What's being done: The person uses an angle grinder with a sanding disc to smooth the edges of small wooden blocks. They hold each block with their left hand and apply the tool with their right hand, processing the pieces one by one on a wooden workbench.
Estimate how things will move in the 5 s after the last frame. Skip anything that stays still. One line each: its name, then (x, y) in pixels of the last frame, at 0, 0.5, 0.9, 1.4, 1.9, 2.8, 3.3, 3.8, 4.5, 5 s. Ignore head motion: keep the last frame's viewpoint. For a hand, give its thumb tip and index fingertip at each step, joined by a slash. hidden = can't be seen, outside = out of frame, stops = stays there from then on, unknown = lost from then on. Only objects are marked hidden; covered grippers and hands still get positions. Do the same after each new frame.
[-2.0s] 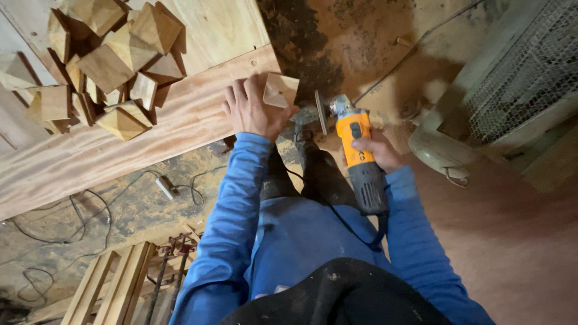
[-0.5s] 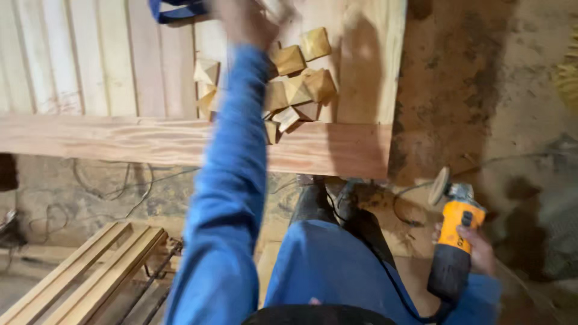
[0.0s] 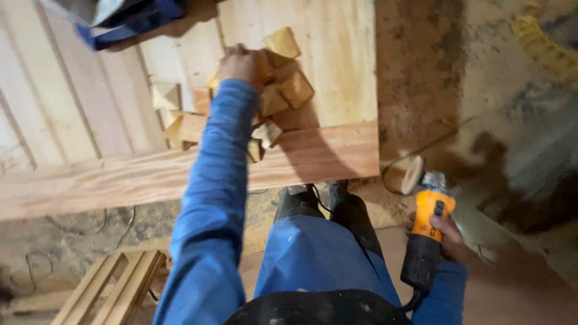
orange and black angle grinder: (428, 226) (428, 215) (411, 206) (397, 193) (392, 193) (384, 191) (407, 198) (395, 194) (386, 186) (381, 189)
tan pyramid-shaped wooden block: (259, 65) (356, 145) (352, 147) (352, 148) (353, 148) (351, 145) (354, 141) (348, 144) stops
left hand: (253, 69)/(250, 56) (342, 141)/(339, 127) (350, 161)/(332, 136) (349, 166)/(343, 135) (350, 165)/(343, 136) (353, 164)/(346, 134) (347, 161)/(340, 122) (340, 164)/(335, 133) stops
right hand: (433, 216)/(420, 203) (431, 209)/(422, 190) (404, 200)/(411, 176) (382, 195)/(418, 166) (377, 195)/(411, 170) (369, 194)/(407, 166) (391, 195)/(421, 176) (379, 195)/(414, 169) (371, 188)/(403, 164) (365, 193)/(395, 165)

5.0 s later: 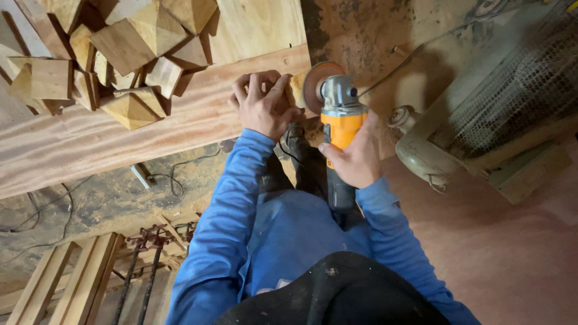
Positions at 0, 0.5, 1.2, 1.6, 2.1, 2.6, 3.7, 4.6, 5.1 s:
orange and black angle grinder: (343, 139) (367, 149) (348, 143) (353, 143) (343, 140) (368, 150) (347, 144) (363, 142) (358, 140)
left hand: (298, 113)/(288, 76) (292, 108)/(283, 62) (301, 114)/(295, 76) (302, 114)/(295, 76) (302, 113)/(296, 76) (284, 108)/(276, 60) (292, 117)/(288, 81) (292, 116)/(288, 75) (292, 116)/(294, 84)
right hand: (326, 145)/(358, 109) (351, 149)/(379, 122) (330, 145)/(361, 113) (337, 144)/(369, 113) (328, 143)/(362, 111) (352, 148)/(382, 127) (330, 146)/(361, 119) (356, 139)/(357, 118) (359, 135)/(344, 122)

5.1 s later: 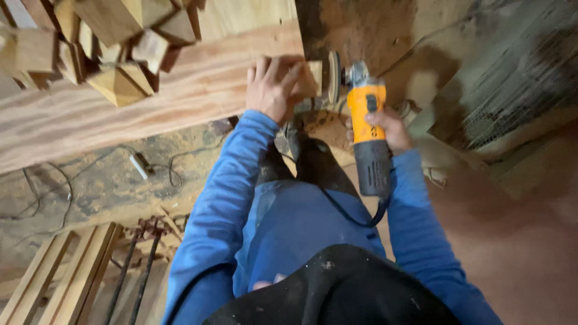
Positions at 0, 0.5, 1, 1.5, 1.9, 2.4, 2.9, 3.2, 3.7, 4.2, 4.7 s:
orange and black angle grinder: (368, 126) (366, 125) (360, 151) (370, 148) (370, 122) (370, 134) (365, 123) (402, 165) (388, 132) (356, 139) (352, 128)
tan pyramid-shaped wooden block: (309, 79) (310, 76) (309, 75) (297, 79) (313, 73) (314, 72) (313, 74) (308, 73) (300, 72) (292, 71) (292, 70)
left hand: (300, 100)/(303, 65) (302, 95)/(310, 67) (303, 96)/(306, 68) (301, 99)/(281, 55) (304, 94)/(305, 57) (307, 91)/(305, 60) (302, 94)/(298, 67) (341, 100)/(333, 69) (319, 83)/(312, 48) (287, 89)/(282, 55) (280, 88)/(284, 58)
right hand: (370, 120)/(354, 108) (366, 116)/(351, 104) (360, 144)/(346, 137) (370, 141)/(357, 129) (372, 116)/(355, 103) (368, 127)/(354, 113) (364, 115)/(351, 102) (291, 111)/(276, 103) (351, 140)/(331, 129) (357, 138)/(344, 121) (348, 126)/(335, 111)

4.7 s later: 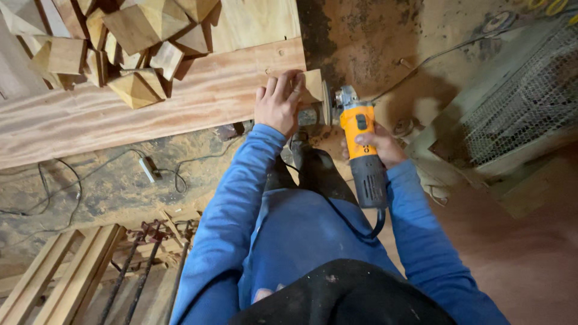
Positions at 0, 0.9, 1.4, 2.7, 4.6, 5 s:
orange and black angle grinder: (362, 143) (378, 156) (364, 147) (367, 159) (407, 146) (431, 148)
brown pyramid-shaped wooden block: (132, 30) (132, 30) (132, 30) (132, 30) (132, 30) (165, 39)
left hand: (296, 103)/(301, 75) (302, 104)/(289, 82) (307, 106)/(300, 77) (303, 95)/(297, 76) outside (170, 36)/(166, 30)
right hand: (359, 141)/(346, 126) (374, 154)/(364, 140) (362, 146)/(352, 133) (363, 155)/(354, 146) (419, 159)/(399, 131) (441, 166)/(425, 136)

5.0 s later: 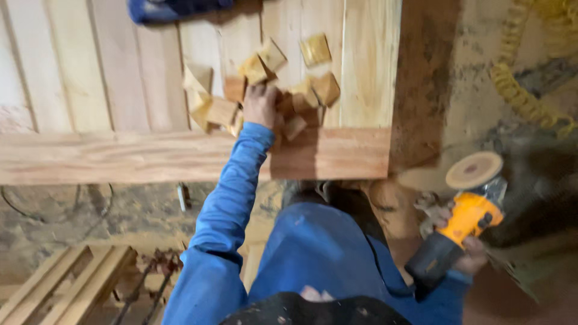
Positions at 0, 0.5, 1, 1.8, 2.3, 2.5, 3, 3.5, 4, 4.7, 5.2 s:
orange and black angle grinder: (461, 226) (455, 214) (414, 222) (390, 212) (390, 214) (396, 217) (397, 211) (401, 223) (389, 213) (388, 214) (395, 216)
brown pyramid-shaped wooden block: (283, 103) (338, 161) (341, 163) (353, 168) (358, 167) (362, 166) (363, 166) (350, 162) (353, 169) (359, 171) (360, 171)
left hand: (278, 101)/(278, 97) (342, 180)/(343, 165) (337, 179)/(324, 154) (348, 183)/(350, 155) (349, 182)/(350, 154) (348, 182)/(349, 154) (349, 181)/(349, 153) (348, 181)/(334, 158) (346, 184)/(347, 158) stops
right hand: (470, 243)/(456, 216) (453, 221)/(449, 191) (402, 224)/(407, 204) (376, 216)/(390, 197) (376, 218)/(395, 199) (378, 218)/(395, 200) (381, 211)/(401, 194) (385, 224)/(397, 206) (375, 217)/(394, 197) (375, 217)/(393, 199) (378, 216)/(401, 200)

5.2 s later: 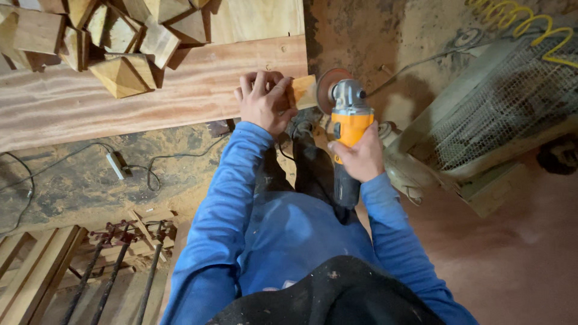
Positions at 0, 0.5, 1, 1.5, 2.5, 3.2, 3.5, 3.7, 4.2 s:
orange and black angle grinder: (350, 140) (346, 141) (360, 144) (346, 136) (344, 134) (354, 141) (340, 140) (341, 141) (338, 137)
brown pyramid-shaped wooden block: (303, 92) (302, 91) (295, 84) (300, 88) (301, 84) (300, 92) (296, 96) (298, 94) (295, 91)
left hand: (294, 115)/(290, 79) (292, 115)/(290, 80) (297, 108)/(265, 79) (287, 109)/(285, 76) (287, 109)/(288, 75) (292, 107)/(280, 85) (293, 116)/(287, 85) stops
right hand: (332, 144)/(356, 121) (329, 144)/(352, 123) (342, 148)/(352, 132) (330, 141)/(349, 114) (328, 139)/(346, 113) (337, 145)/(352, 122) (324, 146)/(344, 117) stops

